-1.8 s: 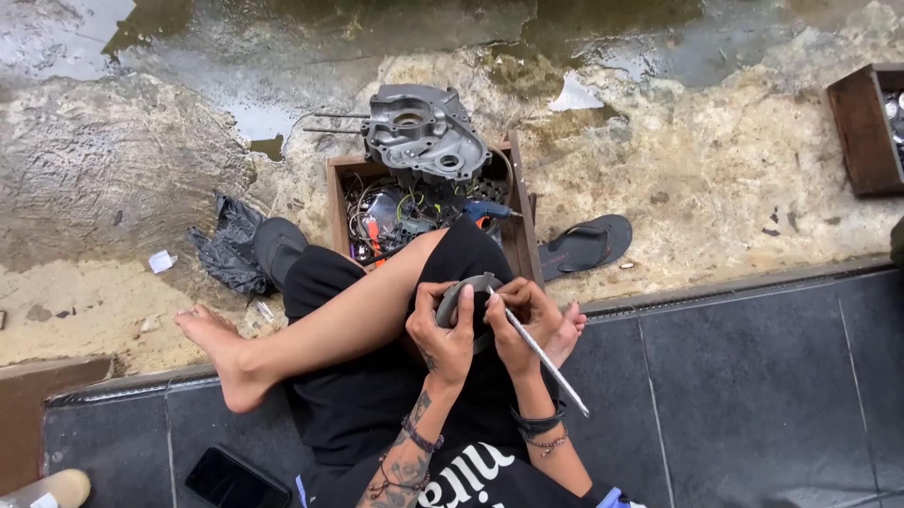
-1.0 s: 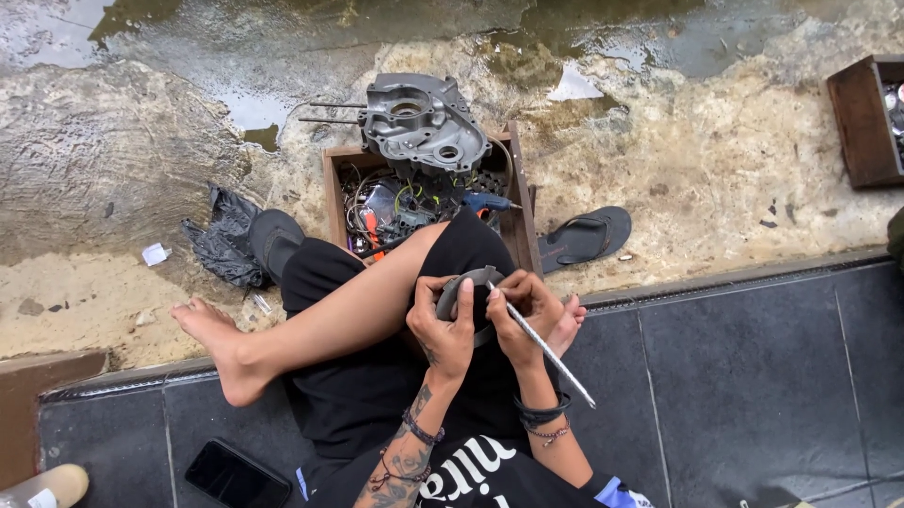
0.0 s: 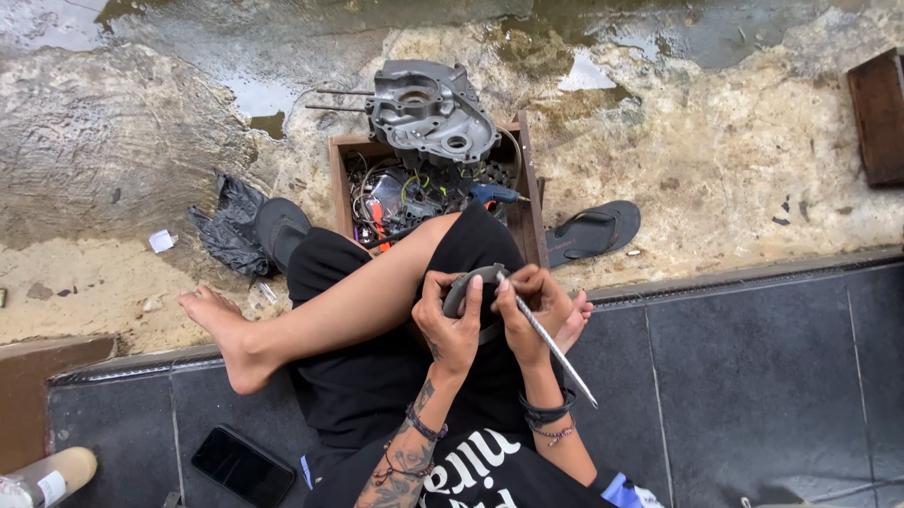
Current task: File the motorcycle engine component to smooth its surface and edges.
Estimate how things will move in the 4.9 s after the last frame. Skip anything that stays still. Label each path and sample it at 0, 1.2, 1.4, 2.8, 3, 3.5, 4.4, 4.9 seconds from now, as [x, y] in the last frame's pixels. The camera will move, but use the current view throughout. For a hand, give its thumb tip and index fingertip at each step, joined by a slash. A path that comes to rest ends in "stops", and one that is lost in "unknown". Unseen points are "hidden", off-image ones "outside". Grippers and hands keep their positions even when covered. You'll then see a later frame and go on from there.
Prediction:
long thin metal file: [547, 340] [533, 359] [574, 355] [545, 340] [547, 335] [549, 334] stops
left hand: [474, 272]/[465, 289] [467, 275]/[457, 290] [441, 280]/[441, 287] [470, 268]/[464, 285] [472, 266]/[465, 284] [471, 265]/[464, 286] stops
right hand: [494, 278]/[506, 296] [492, 295]/[504, 312] [546, 293]/[555, 308] [500, 284]/[510, 297] [503, 278]/[510, 291] [498, 276]/[508, 292] [504, 275]/[509, 292] [507, 271]/[513, 288]

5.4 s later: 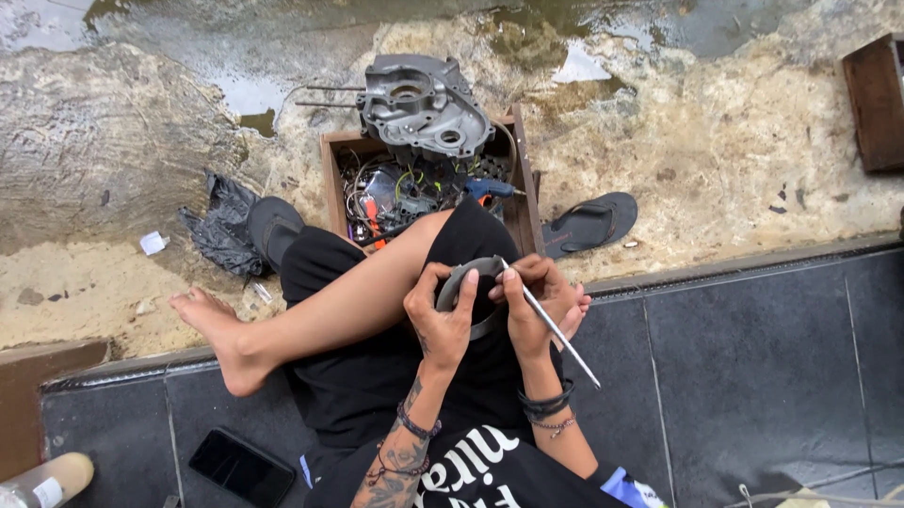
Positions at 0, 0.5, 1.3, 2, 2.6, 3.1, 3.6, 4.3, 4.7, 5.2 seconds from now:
gray toothed metal clutch ring: [473, 296] [474, 296] [473, 297] [473, 296] [471, 299] [471, 299] [455, 290] [466, 294] stops
long thin metal file: [551, 323] [546, 327] [546, 334] [552, 322] [545, 334] [546, 336] [579, 342] [546, 322] stops
left hand: [470, 265]/[461, 287] [465, 262]/[460, 287] [464, 264]/[459, 289] [466, 265]/[459, 289] [466, 265]/[458, 288] [470, 268]/[459, 289] [405, 290]/[426, 289] [470, 253]/[466, 259] [470, 254]/[466, 264] [469, 256]/[465, 269]
right hand: [505, 265]/[510, 284] [501, 267]/[509, 284] [497, 275]/[506, 294] [504, 263]/[510, 281] [497, 271]/[506, 287] [494, 276]/[505, 294] [551, 280]/[559, 290] [502, 267]/[508, 274] [500, 262]/[505, 278] [500, 259]/[505, 275]

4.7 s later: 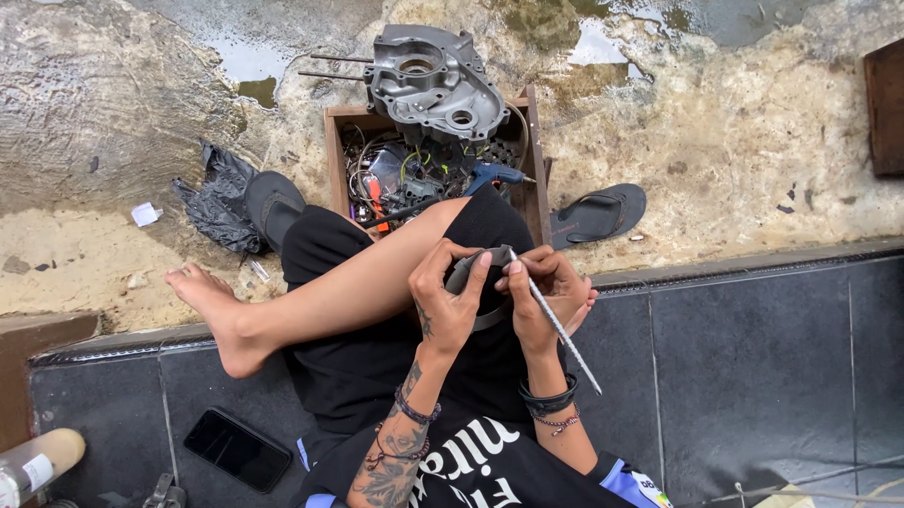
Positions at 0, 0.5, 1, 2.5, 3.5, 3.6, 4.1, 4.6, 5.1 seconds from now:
left hand: [486, 249]/[481, 258] [485, 251]/[480, 263] [486, 253]/[481, 263] [477, 245]/[479, 243] [458, 272]/[449, 272] [464, 265]/[444, 258] [487, 240]/[471, 258] stops
right hand: [515, 256]/[519, 273] [516, 254]/[520, 271] [499, 267]/[509, 282] [509, 254]/[520, 272] [516, 268]/[529, 264] [507, 271]/[518, 271] [501, 265]/[512, 279] stops

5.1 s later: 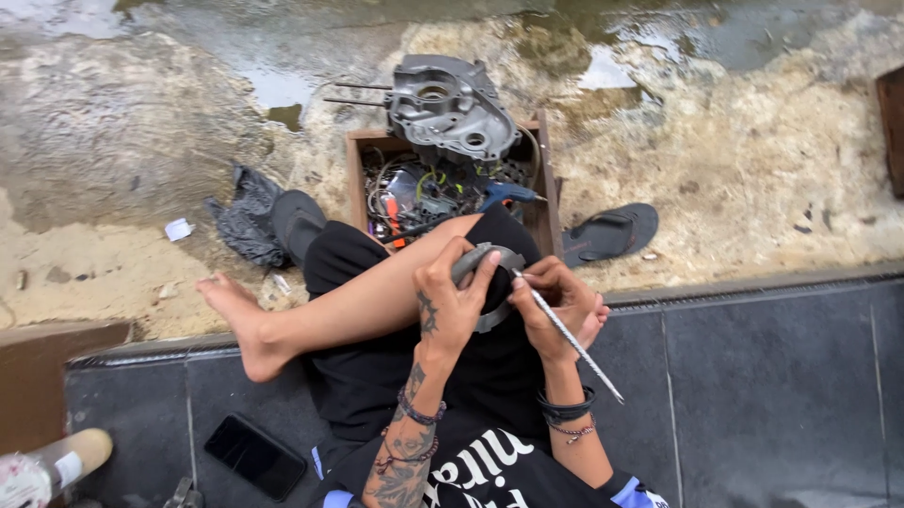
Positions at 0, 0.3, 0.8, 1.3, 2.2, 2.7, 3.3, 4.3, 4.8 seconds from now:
long thin metal file: [568, 334] [586, 337] [601, 330] [563, 330] [554, 331] [551, 317] [600, 333] [564, 342] [564, 341]
left hand: [495, 252]/[479, 270] [503, 261]/[487, 273] [446, 269]/[457, 237] [482, 261]/[484, 239] [483, 259]/[491, 252] [483, 260]/[491, 256] [460, 262]/[468, 253] [497, 262]/[486, 275] [493, 261]/[482, 280]
right hand: [512, 275]/[524, 287] [535, 273]/[546, 287] [563, 276]/[581, 272] [508, 270]/[516, 272] [510, 264]/[517, 275] [511, 255]/[514, 261] [558, 268]/[566, 274] [513, 279]/[524, 290] [506, 283]/[518, 292]

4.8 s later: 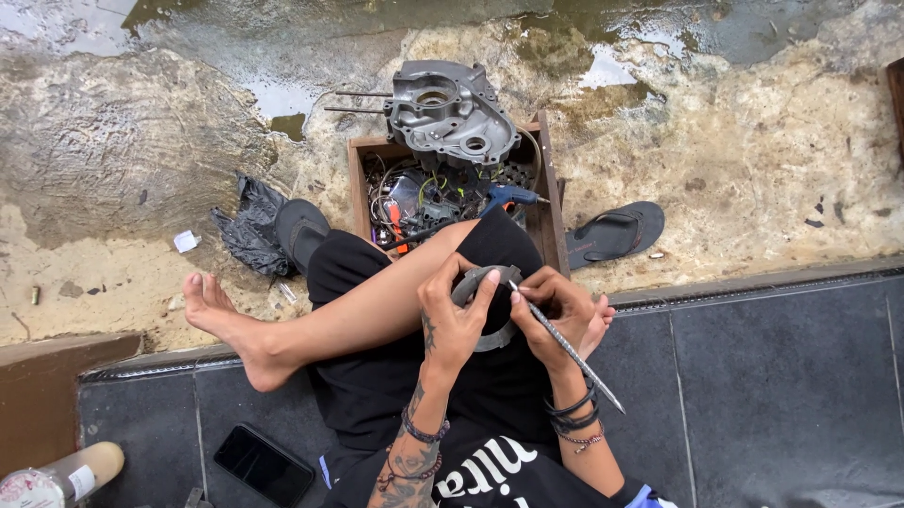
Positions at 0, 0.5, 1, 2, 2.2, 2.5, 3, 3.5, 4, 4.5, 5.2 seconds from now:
long thin metal file: [566, 346] [568, 348] [567, 343] [571, 341] [571, 339] [573, 327] [611, 331] [566, 333] [561, 337] [555, 338] [553, 334]
left hand: [492, 267]/[482, 286] [494, 263]/[480, 287] [496, 261]/[481, 288] [480, 267]/[480, 265] [480, 265]/[481, 274] [483, 261]/[484, 272] [455, 294]/[472, 271] [485, 268]/[492, 257] [483, 268]/[495, 268] stops
right hand: [507, 289]/[519, 298] [508, 291]/[518, 302] [501, 287]/[515, 300] [519, 279]/[532, 280] [510, 279]/[525, 290] [512, 270]/[525, 284] [570, 268]/[580, 278] [517, 276]/[527, 279] stops

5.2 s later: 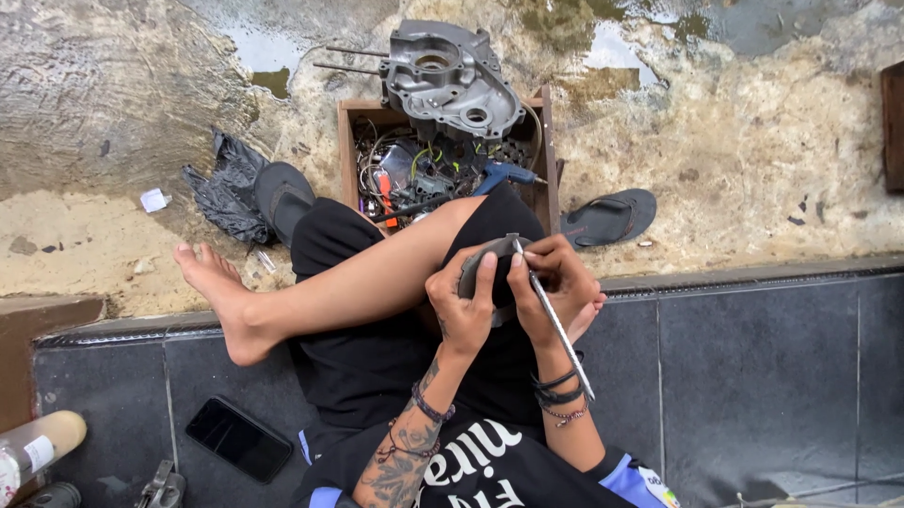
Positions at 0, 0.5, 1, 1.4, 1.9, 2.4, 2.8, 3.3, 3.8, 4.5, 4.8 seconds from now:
long thin metal file: [554, 319] [553, 320] [553, 320] [556, 332] [562, 354] [551, 350] [551, 352] [551, 350] [561, 330] stops
left hand: [486, 246]/[502, 250] [485, 246]/[502, 255] [485, 248]/[501, 255] [479, 252]/[495, 254] [456, 278]/[473, 243] [495, 229]/[491, 239] [456, 225]/[488, 228] [483, 229]/[488, 234] [496, 251]/[492, 251] [498, 244]/[498, 254] [498, 244]/[498, 258]
right hand: [518, 252]/[525, 265] [515, 255]/[522, 270] [516, 252]/[523, 267] [510, 263]/[518, 279] [535, 283]/[547, 290] [529, 278]/[539, 283] [526, 283]/[534, 286] [527, 281]/[534, 281] [521, 262]/[530, 279] [528, 253]/[533, 272] [527, 255]/[532, 275]

